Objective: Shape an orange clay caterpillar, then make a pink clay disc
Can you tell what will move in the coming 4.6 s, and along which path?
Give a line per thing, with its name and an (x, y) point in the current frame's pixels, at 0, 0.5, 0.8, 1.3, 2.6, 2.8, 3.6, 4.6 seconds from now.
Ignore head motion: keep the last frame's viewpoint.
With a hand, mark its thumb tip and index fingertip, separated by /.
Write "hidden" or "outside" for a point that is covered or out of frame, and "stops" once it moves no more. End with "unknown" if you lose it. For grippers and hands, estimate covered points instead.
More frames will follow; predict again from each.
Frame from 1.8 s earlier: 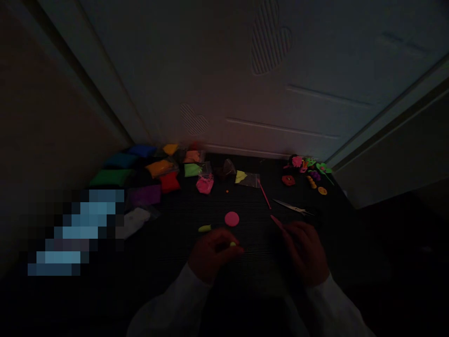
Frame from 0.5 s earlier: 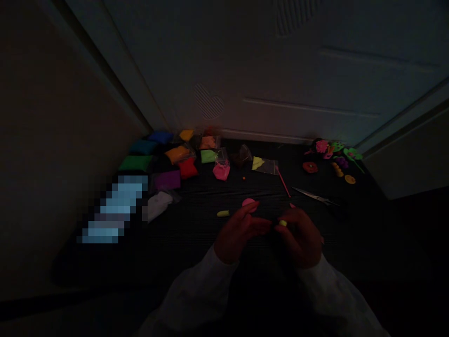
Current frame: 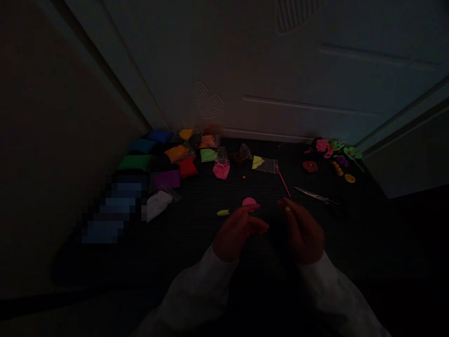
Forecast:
small yellow clay ball: (287, 209) (288, 223) (291, 217) (285, 212) (284, 212) (283, 220) (284, 211) (280, 213)
left hand: (250, 210)/(258, 207) (249, 212)/(259, 214) (189, 205)/(194, 199) (148, 196)/(132, 187) (235, 208)/(243, 203) (232, 208)/(241, 202) stops
right hand: (286, 216)/(282, 202) (280, 222)/(285, 221) (293, 218)/(283, 217) (285, 220)/(282, 207) (282, 217)/(278, 207) (276, 222)/(282, 220) (287, 216)/(280, 204) (279, 222)/(281, 211)

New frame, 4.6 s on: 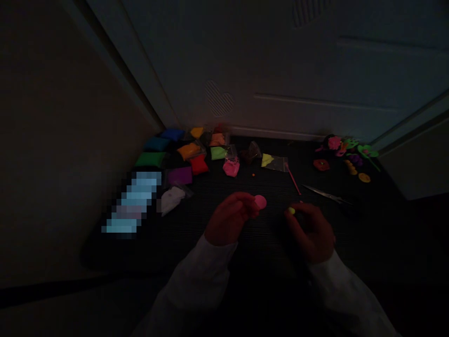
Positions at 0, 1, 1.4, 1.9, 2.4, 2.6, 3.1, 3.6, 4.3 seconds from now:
small yellow clay ball: (291, 211) (292, 219) (278, 219) (268, 216) (261, 208) (260, 215) (257, 208) (245, 209) (256, 215)
left hand: (242, 203)/(251, 198) (246, 203)/(254, 199) (271, 215)/(276, 218) (272, 223)/(269, 213) (265, 209)/(268, 207) (267, 222)/(263, 214) (260, 214)/(263, 202) (247, 200)/(250, 220) (258, 221)/(256, 211)
right hand: (290, 219)/(292, 208) (294, 222)/(288, 222) (280, 227)/(276, 213) (281, 227)/(281, 208) (288, 223)/(284, 208) stops

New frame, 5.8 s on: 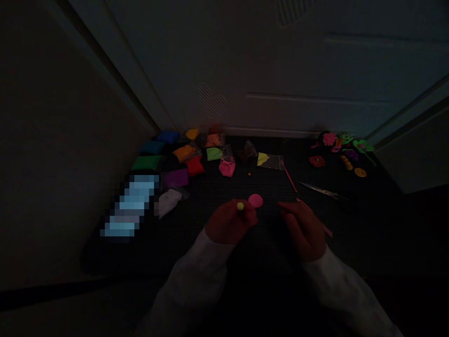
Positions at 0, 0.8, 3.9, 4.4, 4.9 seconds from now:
small yellow clay ball: (240, 206) (247, 219) (278, 257) (278, 254) (258, 229)
left hand: (240, 204)/(247, 209) (249, 226)/(249, 213) (253, 230)/(264, 192) (254, 229)/(270, 195) (244, 201)/(268, 200)
right hand: (287, 218)/(278, 205) (285, 218)/(277, 204) (258, 229)/(320, 196) (271, 226)/(307, 189) (301, 235)/(293, 207)

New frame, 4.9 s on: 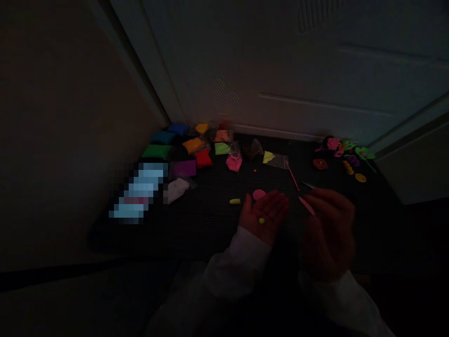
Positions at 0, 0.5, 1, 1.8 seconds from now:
small yellow clay ball: (262, 221) (257, 216) (265, 187) (260, 189)
left hand: (249, 194)/(273, 194) (240, 189)/(271, 187) (255, 185)/(255, 178) (260, 197)/(259, 187)
right hand: (306, 223)/(301, 197) (262, 222)/(262, 214) (266, 192)/(266, 186) (261, 193)/(261, 188)

